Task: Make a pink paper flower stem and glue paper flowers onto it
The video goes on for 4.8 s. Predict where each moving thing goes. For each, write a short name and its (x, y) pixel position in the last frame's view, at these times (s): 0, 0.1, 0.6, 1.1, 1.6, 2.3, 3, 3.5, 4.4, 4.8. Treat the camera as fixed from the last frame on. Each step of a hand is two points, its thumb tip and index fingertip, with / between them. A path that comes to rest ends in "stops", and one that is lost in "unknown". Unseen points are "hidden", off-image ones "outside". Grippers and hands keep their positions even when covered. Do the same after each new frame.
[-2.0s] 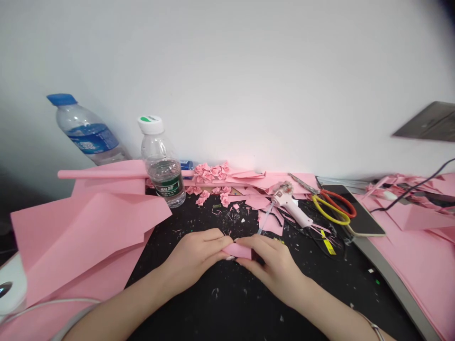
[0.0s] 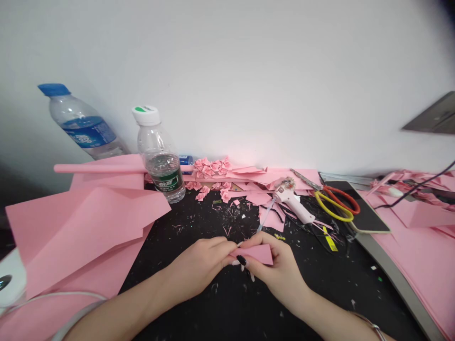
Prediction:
rolled pink paper cone: (240, 253) (240, 253) (248, 245) (255, 251) (258, 241) (258, 239) (260, 235) (260, 232) stops
left hand: (236, 255)/(235, 261) (235, 256)/(236, 261) (230, 244)/(230, 259) (235, 250)/(221, 274) (230, 246)/(236, 258) (226, 248)/(229, 250) (223, 244)/(223, 248) (222, 240)/(222, 239) (224, 242)/(228, 246) (228, 239)/(231, 241)
right hand: (243, 258)/(242, 253) (242, 257)/(242, 253) (249, 252)/(249, 243) (241, 257)/(242, 256) (247, 247)/(247, 243) (252, 237)/(251, 241) (258, 231)/(257, 236) (261, 227)/(259, 231) (259, 230)/(258, 232) (261, 227)/(260, 231)

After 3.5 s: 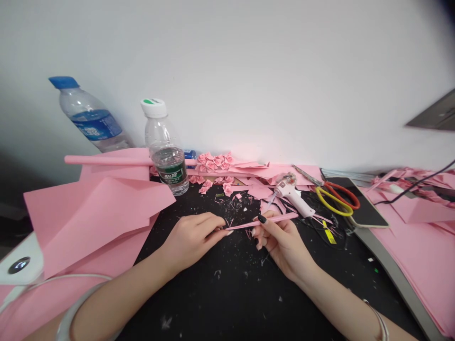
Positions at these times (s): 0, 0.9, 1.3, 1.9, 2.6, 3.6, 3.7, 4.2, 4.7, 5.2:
left hand: (225, 230)/(225, 229) (227, 231)/(230, 235) (231, 229)/(233, 231) (231, 227)/(231, 234) (232, 225)/(232, 230) (231, 228)/(232, 232) (230, 226)/(231, 230) (232, 226)/(232, 224) (229, 226)/(231, 224) (229, 224)/(221, 241)

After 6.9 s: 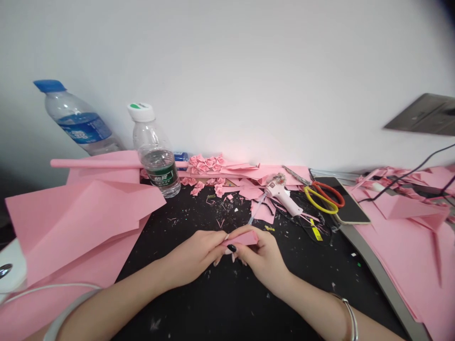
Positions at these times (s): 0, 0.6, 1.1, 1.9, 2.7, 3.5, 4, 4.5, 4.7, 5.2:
rolled pink paper cone: (229, 242) (227, 242) (217, 235) (222, 243) (222, 252) (225, 255) (228, 255) (212, 242) (210, 241) (208, 248)
left hand: (227, 244)/(219, 260) (230, 245)/(231, 249) (222, 231)/(222, 240) (224, 242)/(232, 245) (225, 247)/(212, 262) (229, 252)/(222, 271) (232, 252)/(221, 268) (225, 247)/(212, 242) (219, 243)/(210, 246) (221, 247)/(205, 250)
right hand: (231, 246)/(229, 242) (234, 241)/(231, 238) (243, 238)/(233, 231) (239, 251)/(235, 260) (239, 256)/(230, 263) (234, 260)/(233, 272) (234, 260)/(239, 278) (246, 240)/(241, 250) (249, 238)/(243, 246) (245, 243)/(242, 245)

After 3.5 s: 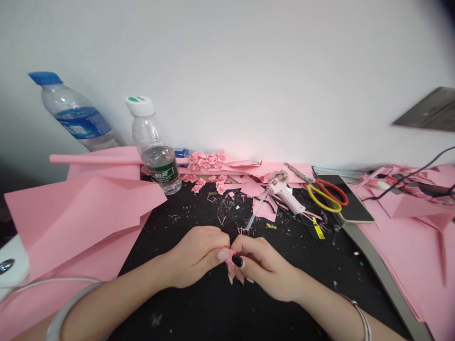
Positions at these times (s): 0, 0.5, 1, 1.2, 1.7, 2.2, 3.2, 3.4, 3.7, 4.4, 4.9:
rolled pink paper cone: (226, 253) (229, 253) (214, 239) (211, 238) (209, 245) (222, 246) (222, 252) stops
left hand: (230, 250)/(223, 269) (234, 250)/(222, 265) (226, 245)/(213, 240) (221, 241)/(211, 244) (222, 245)/(207, 247) (230, 246)/(225, 244) (224, 254)/(219, 265) (224, 254)/(218, 265) (224, 258)/(220, 268) (226, 260)/(221, 272) (227, 262)/(221, 270)
right hand: (236, 258)/(234, 270) (235, 258)/(240, 276) (248, 238)/(242, 249) (251, 236)/(244, 244) (247, 241)/(244, 243) (235, 256)/(231, 253) (240, 260)/(232, 266) (240, 261)/(233, 269) (237, 262)/(233, 268) (236, 265)/(233, 270) (235, 265)/(232, 273)

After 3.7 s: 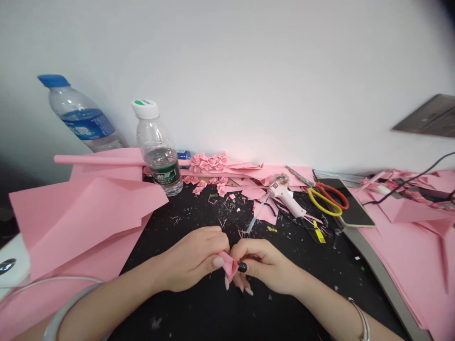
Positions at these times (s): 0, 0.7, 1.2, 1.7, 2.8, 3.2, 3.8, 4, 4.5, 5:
rolled pink paper cone: (225, 258) (225, 260) (224, 258) (222, 266) (222, 262) (222, 260) (221, 257) (221, 258) (221, 254) (219, 247)
left hand: (226, 261)/(221, 271) (227, 263)/(222, 274) (229, 265)/(222, 273) (234, 282)/(219, 282) (235, 277)/(220, 281) (233, 255)/(218, 265) (234, 274)/(219, 271) (237, 274)/(218, 269) (227, 264)/(218, 260) (227, 257)/(218, 257)
right hand: (238, 265)/(234, 271) (237, 268)/(235, 273) (236, 268)/(233, 276) (234, 277)/(232, 283) (233, 283)/(233, 278) (233, 270)/(231, 279) (232, 269)/(229, 279) (231, 271)/(231, 281) (233, 265)/(234, 284) (232, 258)/(233, 278)

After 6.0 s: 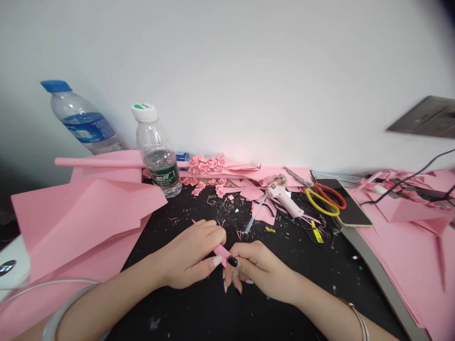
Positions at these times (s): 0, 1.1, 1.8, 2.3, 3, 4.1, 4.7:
rolled pink paper cone: (218, 249) (219, 251) (218, 250) (217, 246) (214, 229) (218, 238) (206, 220)
left hand: (225, 258)/(215, 260) (227, 260)/(216, 260) (221, 261)/(214, 258) (218, 256)/(215, 254) (220, 238)/(218, 236) (224, 239)/(226, 233) (209, 220)/(218, 213)
right hand: (232, 258)/(230, 280) (230, 263)/(230, 283) (229, 260)/(228, 281) (229, 257)/(231, 276) (236, 239)/(232, 242) (236, 237)/(239, 250) (283, 198)/(287, 188)

